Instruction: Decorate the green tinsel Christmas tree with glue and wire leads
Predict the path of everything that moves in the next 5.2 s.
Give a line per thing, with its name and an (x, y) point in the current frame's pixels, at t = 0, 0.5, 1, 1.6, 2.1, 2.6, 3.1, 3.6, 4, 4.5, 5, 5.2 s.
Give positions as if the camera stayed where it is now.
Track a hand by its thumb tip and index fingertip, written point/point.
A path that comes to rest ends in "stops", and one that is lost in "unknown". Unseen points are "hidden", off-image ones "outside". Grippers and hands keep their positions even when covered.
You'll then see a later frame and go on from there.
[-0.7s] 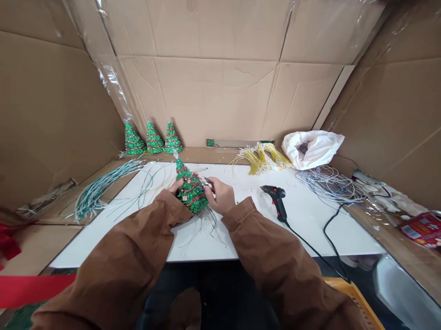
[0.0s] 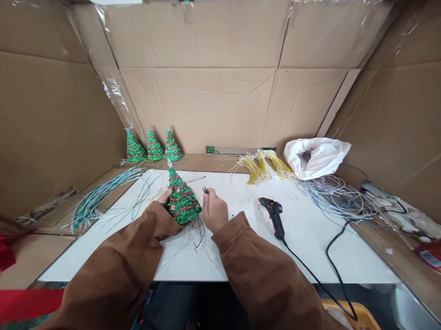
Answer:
green tinsel Christmas tree: hidden hidden (181, 198) (183, 204) (185, 209) (189, 208) (193, 208) stops
small red-handled snips: (206, 192) (204, 194) (216, 193) (204, 201) (199, 216) (203, 220) (207, 217) (206, 216) (206, 216) hidden hidden hidden
right hand: (205, 196)/(204, 192) (202, 199)/(201, 198) (216, 195)/(214, 195) (199, 203)/(201, 203) (195, 220)/(200, 225) (200, 222)/(207, 225) (202, 219)/(206, 227) unknown

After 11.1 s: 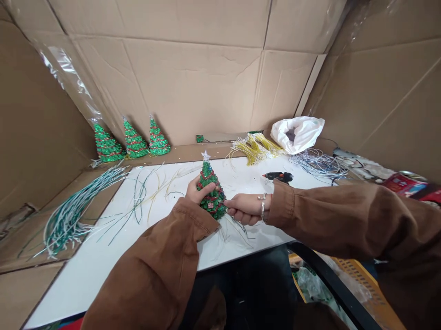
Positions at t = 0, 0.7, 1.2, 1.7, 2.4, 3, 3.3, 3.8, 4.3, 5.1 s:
left hand: (215, 184)/(213, 183) (200, 180)/(212, 182) (207, 181)/(213, 183) (217, 181)/(215, 181) (220, 184)/(216, 181) (220, 186)/(218, 184) (218, 186)/(216, 185) (213, 189)/(218, 186) (212, 188)/(216, 186) (218, 189)/(220, 187)

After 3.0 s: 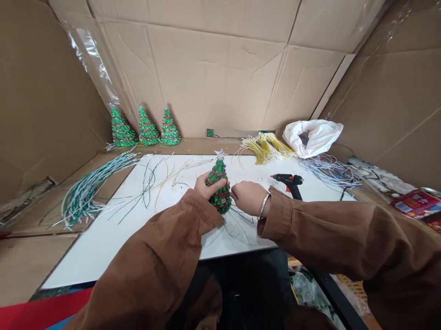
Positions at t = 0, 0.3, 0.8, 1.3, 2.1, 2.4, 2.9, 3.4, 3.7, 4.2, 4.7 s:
small red-handled snips: (234, 195) (233, 196) (232, 197) (231, 197) (233, 198) (234, 198) (241, 204) (239, 211) stops
left hand: (227, 180)/(225, 179) (225, 180)/(223, 180) (220, 183)/(224, 181) (219, 182)/(223, 180) (225, 183)/(226, 182) (224, 184)/(226, 182) (224, 187)/(229, 185) (227, 191)/(232, 188) stops
right hand: (233, 194)/(235, 199) (231, 195)/(231, 196) (231, 198)/(234, 203) (230, 194)/(235, 205) (237, 202)/(236, 204) (231, 200)/(235, 208) (234, 201)/(237, 207) (235, 208)/(239, 212) (236, 205)/(238, 211) (235, 205)/(240, 212) (233, 204)/(242, 215)

